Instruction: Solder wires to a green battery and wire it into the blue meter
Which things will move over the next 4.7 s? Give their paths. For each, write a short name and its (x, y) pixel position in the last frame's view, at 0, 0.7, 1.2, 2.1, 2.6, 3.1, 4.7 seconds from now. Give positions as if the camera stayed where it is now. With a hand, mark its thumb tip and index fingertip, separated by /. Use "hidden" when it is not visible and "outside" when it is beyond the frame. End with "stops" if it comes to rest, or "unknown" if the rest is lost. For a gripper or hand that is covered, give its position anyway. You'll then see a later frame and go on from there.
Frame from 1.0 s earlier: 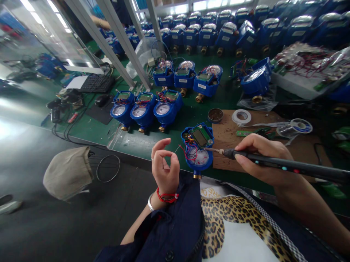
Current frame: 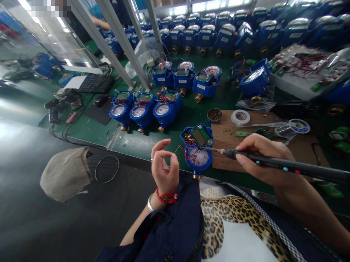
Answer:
black soldering iron: (279, 164) outside outside (336, 105) stops
left hand: (174, 155)/(175, 157) (168, 152)/(167, 154) (170, 150)/(167, 152) (166, 148)/(166, 148) (218, 167)/(230, 172) (190, 151)/(195, 152) unknown
right hand: (237, 155)/(241, 153) outside unknown

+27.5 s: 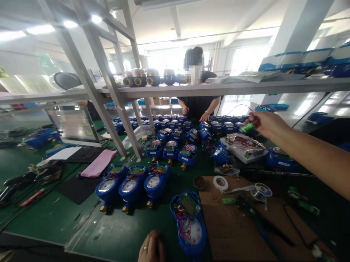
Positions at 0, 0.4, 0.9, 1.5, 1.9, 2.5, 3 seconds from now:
green battery with red and black wires: (249, 126) (247, 215) outside outside outside outside outside
right hand: (251, 112)/(248, 115) (243, 186)/(238, 190) (242, 258)/(234, 261) outside outside outside (254, 230)/(264, 214)

